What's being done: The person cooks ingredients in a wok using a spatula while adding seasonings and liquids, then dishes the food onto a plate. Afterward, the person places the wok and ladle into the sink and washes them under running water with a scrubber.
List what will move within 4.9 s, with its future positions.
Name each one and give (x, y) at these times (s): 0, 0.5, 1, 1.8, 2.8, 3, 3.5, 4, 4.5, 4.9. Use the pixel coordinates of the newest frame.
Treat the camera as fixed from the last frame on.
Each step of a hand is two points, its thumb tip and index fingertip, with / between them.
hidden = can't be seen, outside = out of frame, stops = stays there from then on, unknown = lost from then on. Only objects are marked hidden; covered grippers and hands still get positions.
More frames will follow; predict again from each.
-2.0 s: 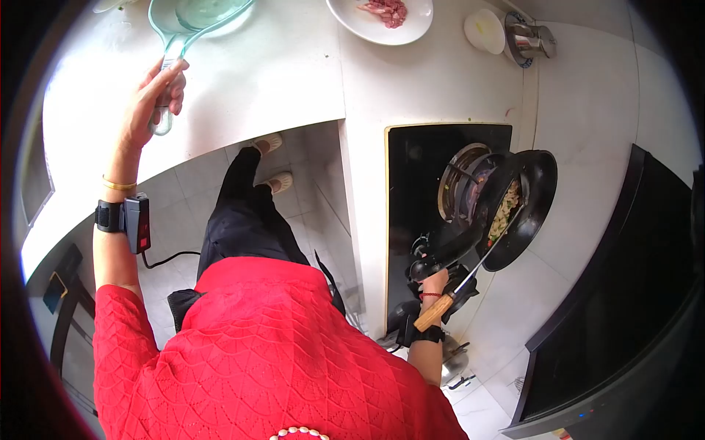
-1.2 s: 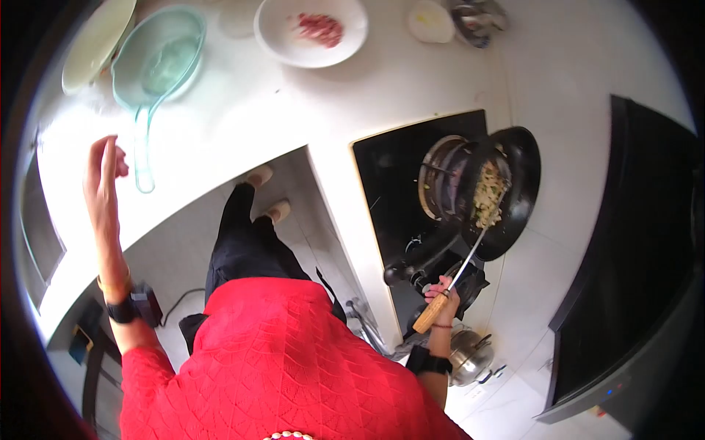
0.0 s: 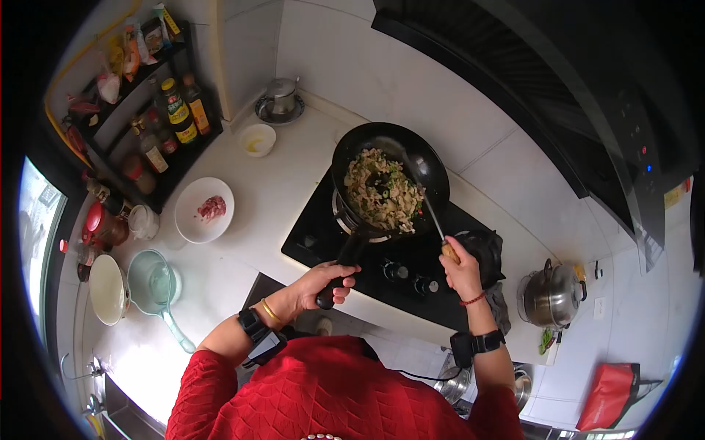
metal ladle with wooden handle: (432, 214) (457, 248) (443, 219) (451, 209) (465, 256) (465, 225) (445, 207) (414, 207) (442, 249) (442, 207)
right hand: (443, 264)/(446, 249) (499, 305)/(500, 282) (470, 284)/(465, 269) (461, 276)/(464, 261) (517, 322)/(518, 301) (495, 292)/(499, 274) (451, 271)/(456, 256) (444, 269)/(447, 251) (488, 322)/(491, 301) (461, 268)/(460, 257)

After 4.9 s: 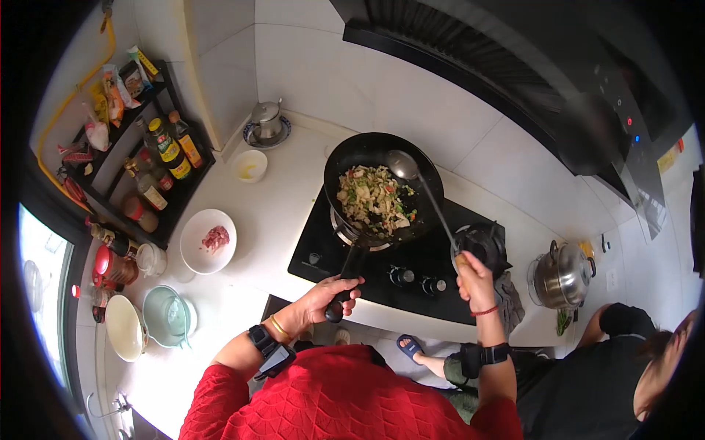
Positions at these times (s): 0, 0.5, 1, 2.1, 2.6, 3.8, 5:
metal ladle with wooden handle: (435, 209) (416, 224) (432, 256) (449, 227) (425, 207) (434, 215) (428, 256)
sauce bottle with gold cap and pale label: (149, 187) (149, 187) (149, 187) (149, 187) (149, 187) (176, 178) (297, 175)
left hand: (355, 280)/(363, 282) (356, 281)/(363, 282) (357, 280)/(363, 282) (213, 239)/(218, 236) (146, 180)/(131, 184) (175, 153)/(170, 144) (337, 191)/(337, 175)
right hand: (462, 265)/(461, 254) (465, 275)/(464, 255) (492, 310)/(486, 293) (493, 277)/(490, 269) (462, 256)/(466, 242) (459, 290)/(449, 285) (481, 327)/(453, 323)

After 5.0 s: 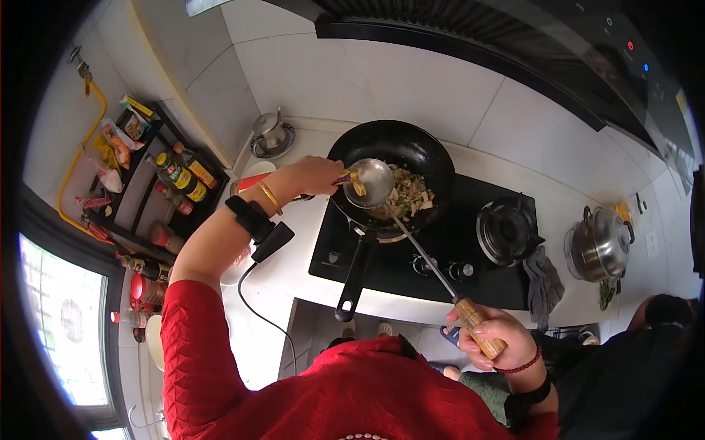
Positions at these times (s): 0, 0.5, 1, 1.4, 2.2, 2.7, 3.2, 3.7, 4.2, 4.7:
metal ladle with wooden handle: (419, 249) (416, 253) (414, 250) (414, 234) (426, 221) (439, 223) (426, 196) (437, 255) (449, 232) (417, 203)
sauce bottle with gold cap and pale label: (289, 181) (288, 184) (265, 184) (197, 187) (174, 207) stops
left hand: (333, 190)/(331, 174) (334, 191)/(332, 175) (299, 159)/(288, 147) (197, 173)/(196, 168) (164, 193)/(161, 192) (164, 192)/(154, 191) (198, 229)/(199, 224) (337, 285)/(360, 296) (365, 287)/(367, 290) (368, 291)/(371, 290)
right hand: (484, 326)/(454, 321) (480, 329)/(451, 323) (486, 317)/(455, 312) (467, 315)/(450, 302) (453, 285)/(461, 254) (476, 301)/(487, 277) (450, 269)/(449, 255) (498, 338)/(505, 307) (469, 311)/(475, 294) (437, 268)/(439, 252)

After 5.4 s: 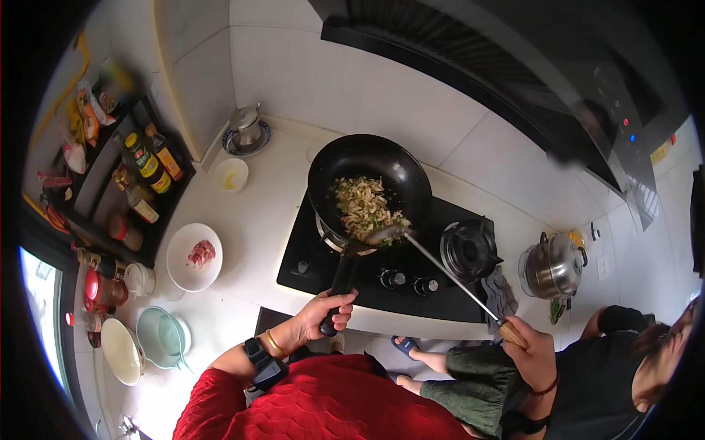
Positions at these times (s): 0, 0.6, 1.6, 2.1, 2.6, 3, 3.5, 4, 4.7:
teal plastic water scoop: (162, 339) (162, 339) (162, 339) (162, 339) (162, 339) (162, 339) (162, 339) (164, 343) (152, 328)
metal ladle with wooden handle: (448, 275) (441, 266) (446, 250) (435, 259) (415, 250) (413, 234) (421, 237) (418, 233) (417, 266)
left hand: (352, 298)/(353, 295) (334, 334)/(331, 344) (351, 300)/(350, 301) (351, 300)/(348, 307) (339, 292)/(352, 295) (331, 306)/(342, 306) (262, 346)/(264, 334) (195, 378)/(194, 376) (178, 381)/(180, 373)
right hand: (503, 340)/(507, 316) (493, 337)/(501, 310) (496, 307)/(498, 287) (492, 329)/(489, 309) (468, 312)/(464, 295) (449, 282)/(452, 259) (454, 284)/(457, 265) (442, 280)/(442, 265) (459, 311)/(442, 306)

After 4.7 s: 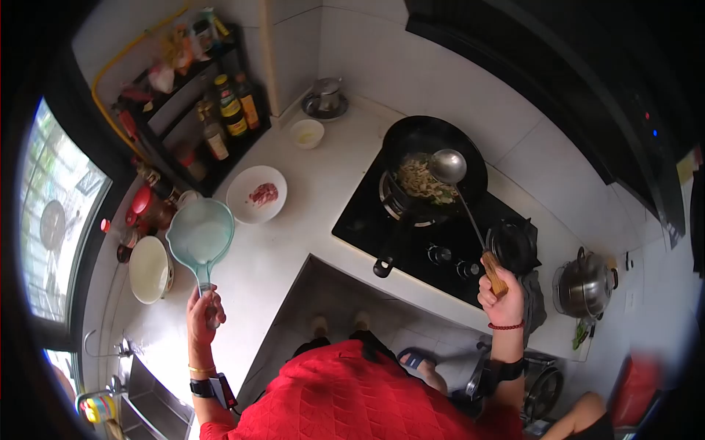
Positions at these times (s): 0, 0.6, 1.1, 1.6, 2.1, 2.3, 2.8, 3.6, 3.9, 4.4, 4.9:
teal plastic water scoop: (201, 236) (397, 121) (437, 131) (418, 116) (323, 117) (279, 150) (206, 218) (188, 276) (192, 282) (193, 281) hidden
metal ladle with wooden handle: (471, 220) (521, 220) (530, 224) (518, 220) (512, 195) (514, 203) (497, 204) (451, 205) (454, 212) (461, 212) (502, 243)
left hand: (208, 292)/(213, 287) (379, 177)/(372, 178) (423, 171)/(414, 169) (401, 164)/(394, 163) (304, 181)/(308, 182) (255, 217)/(265, 214) (204, 273)/(213, 271) (200, 320)/(206, 320) (203, 328)/(207, 330) (181, 300)/(178, 295) (246, 260)/(243, 249)
right hand: (502, 268)/(488, 262) (533, 258)/(514, 256) (536, 259)/(520, 259) (535, 263)/(519, 263) (526, 241)/(516, 228) (527, 262)/(524, 244) (506, 260)/(510, 241) (473, 260)/(480, 236) (465, 262)/(470, 244) (473, 270)/(481, 252) (479, 284)/(500, 270)

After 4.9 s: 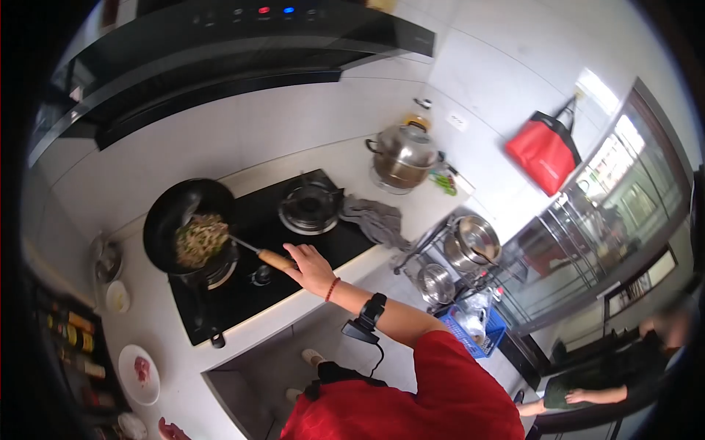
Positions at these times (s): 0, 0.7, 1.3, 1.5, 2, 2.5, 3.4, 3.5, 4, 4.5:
metal ladle with wooden handle: (240, 242) (314, 247) hidden hidden hidden hidden hidden hidden hidden hidden
red and black tote bag: (544, 153) (544, 153) (544, 153) (544, 153) (541, 149) (545, 142) (530, 165) (520, 175) (507, 212) (499, 207)
left hand: (171, 424)/(163, 419) (402, 324)/(401, 315) (490, 229)/(484, 229) (507, 191)/(503, 197) (527, 158)/(526, 161) (527, 154)/(526, 155) (508, 172)/(502, 173) (495, 183)/(484, 178) (503, 193)/(500, 190) (474, 199)/(468, 190)
right hand: (287, 271)/(288, 245) (519, 255)/(518, 252) (579, 181)/(579, 179) (578, 146)/(579, 146) (573, 117)/(573, 116) (577, 105)/(574, 103) (566, 134)/(564, 130) (554, 146)/(551, 144) (516, 180)/(512, 175) (533, 198)/(531, 190)

